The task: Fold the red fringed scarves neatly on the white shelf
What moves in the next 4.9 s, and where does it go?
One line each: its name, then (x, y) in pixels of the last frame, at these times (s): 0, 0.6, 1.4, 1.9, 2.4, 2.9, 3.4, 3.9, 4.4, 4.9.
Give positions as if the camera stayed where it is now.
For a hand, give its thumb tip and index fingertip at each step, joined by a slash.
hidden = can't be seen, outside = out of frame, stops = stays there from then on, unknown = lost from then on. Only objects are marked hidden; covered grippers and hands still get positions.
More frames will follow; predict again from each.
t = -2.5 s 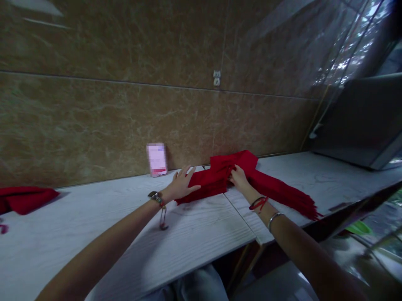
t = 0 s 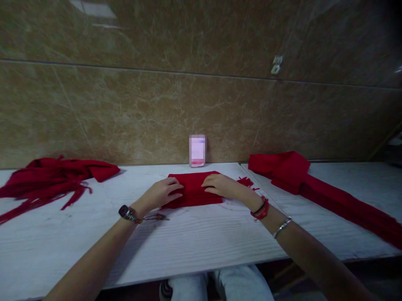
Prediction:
red fringed scarf: (193, 189) (194, 189) (195, 189) (195, 189) (210, 186) (210, 187) (210, 185) (212, 186) (210, 187) (194, 188)
left hand: (181, 194)/(184, 190) (178, 192)/(180, 193) (176, 189)/(178, 190) (181, 189)/(183, 192) (202, 195)/(209, 184) (202, 195)/(210, 186) (201, 195)/(209, 186) (201, 195)/(209, 186) (201, 196)/(205, 183) (181, 174)/(184, 172)
right hand: (204, 190)/(201, 189) (211, 190)/(204, 189) (215, 183)/(205, 185) (216, 193)/(207, 194) (230, 196)/(224, 182) (244, 190)/(233, 179) (245, 191)/(243, 183) (263, 190)/(254, 188) (238, 194)/(225, 182) (240, 162)/(229, 158)

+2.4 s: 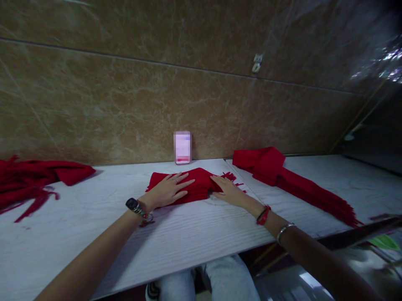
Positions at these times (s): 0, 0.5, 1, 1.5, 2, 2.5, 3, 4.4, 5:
red fringed scarf: (195, 184) (195, 184) (195, 183) (197, 184) (195, 185) (179, 187) (171, 191) (174, 187) (171, 187)
left hand: (187, 193)/(194, 182) (186, 193)/(195, 184) (186, 194)/(194, 184) (186, 194)/(194, 183) (186, 195)/(190, 181) (164, 173)/(168, 171) (131, 157)/(141, 159) (132, 189)/(134, 188) (169, 165)/(168, 166)
right hand: (215, 192)/(209, 178) (227, 186)/(218, 176) (229, 186)/(227, 179) (245, 185)/(237, 183) (222, 190)/(210, 179) (224, 159)/(213, 155) (171, 175)/(158, 173) (200, 186)/(189, 182) (183, 181)/(179, 169)

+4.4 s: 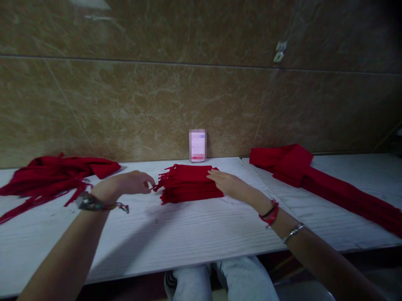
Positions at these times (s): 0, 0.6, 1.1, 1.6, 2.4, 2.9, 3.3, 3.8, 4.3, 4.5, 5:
red fringed scarf: (190, 183) (188, 183) (188, 185) (195, 186) (194, 181) (180, 177) (181, 178) (183, 174) (180, 180) (181, 180) (194, 183)
left hand: (153, 183)/(155, 182) (186, 161)/(185, 163) (172, 166)/(168, 160) (190, 183)/(192, 173) (185, 191)/(190, 172) (173, 176)/(175, 164) (174, 175)/(175, 163) (168, 171)/(168, 159) (158, 189)/(168, 175) (162, 190)/(171, 175) (193, 190)/(198, 180)
right hand: (217, 182)/(205, 178) (200, 177)/(195, 166) (200, 178)/(195, 168) (204, 174)/(200, 167) (216, 164)/(213, 159) (202, 180)/(201, 173) (201, 184)/(197, 175) (206, 180)/(199, 172) (233, 184)/(223, 180) (235, 183)/(226, 176) (241, 173)/(237, 176)

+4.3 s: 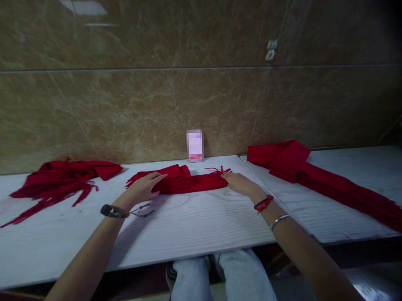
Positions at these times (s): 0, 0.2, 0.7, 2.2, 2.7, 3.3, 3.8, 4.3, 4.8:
red fringed scarf: (178, 180) (179, 179) (192, 182) (183, 180) (182, 181) (184, 184) (182, 185) (172, 188) (168, 191)
left hand: (157, 189)/(166, 175) (161, 190)/(170, 175) (191, 188)/(196, 179) (187, 195)/(195, 192) (188, 195)/(195, 193) (182, 191)/(189, 173) (163, 182)/(181, 176) (131, 194)/(144, 181) (135, 201)/(128, 177)
right hand: (229, 182)/(220, 178) (230, 180)/(222, 174) (237, 171)/(233, 174) (234, 173)/(231, 175) (234, 176)/(233, 180) (221, 175)/(216, 171) (205, 189)/(199, 179) (238, 185)/(230, 176) (242, 185)/(235, 174)

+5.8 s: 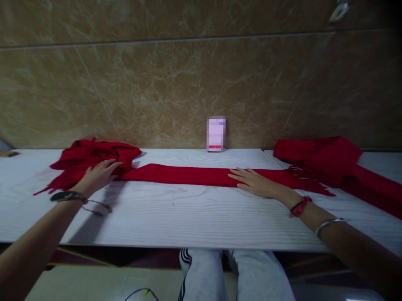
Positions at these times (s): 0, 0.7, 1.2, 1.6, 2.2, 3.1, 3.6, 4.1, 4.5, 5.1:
red fringed scarf: (182, 175) (185, 180) (193, 178) (201, 180) (172, 179) (172, 179) (172, 179) (172, 179) (172, 179) (178, 178)
left hand: (116, 171)/(121, 163) (160, 180)/(166, 171) (179, 183)/(188, 182) (195, 185)/(201, 183) (197, 191)/(212, 191) (218, 196)/(226, 190) (209, 184)/(211, 174) (213, 188)/(210, 172) (218, 189)/(216, 175) (213, 188)/(212, 173)
right hand: (237, 186)/(228, 176) (242, 191)/(232, 182) (271, 189)/(253, 182) (259, 188)/(245, 183) (259, 192)/(242, 188) (239, 195)/(228, 187) (225, 189)/(219, 176) (240, 185)/(238, 172) (256, 186)/(252, 173) (239, 182)/(234, 171)

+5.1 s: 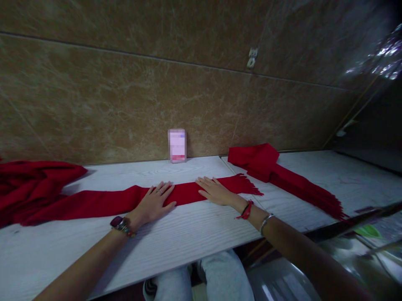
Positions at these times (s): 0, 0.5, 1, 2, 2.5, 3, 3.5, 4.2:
red fringed scarf: (135, 199) (125, 201) (136, 202) (120, 202) (133, 203) (126, 204) (134, 199) (119, 200)
left hand: (177, 202)/(176, 186) (171, 199)/(170, 183) (50, 210)/(33, 195) outside (110, 206)/(114, 197) (41, 201)/(41, 196) (55, 194)/(56, 192) (58, 170)/(69, 167)
right hand: (201, 192)/(197, 181) (208, 183)/(206, 173) (155, 209)/(151, 198) (138, 218)/(132, 206) (138, 220)/(141, 197) (79, 203)/(77, 192) (71, 202)/(73, 207) (97, 175)/(92, 172)

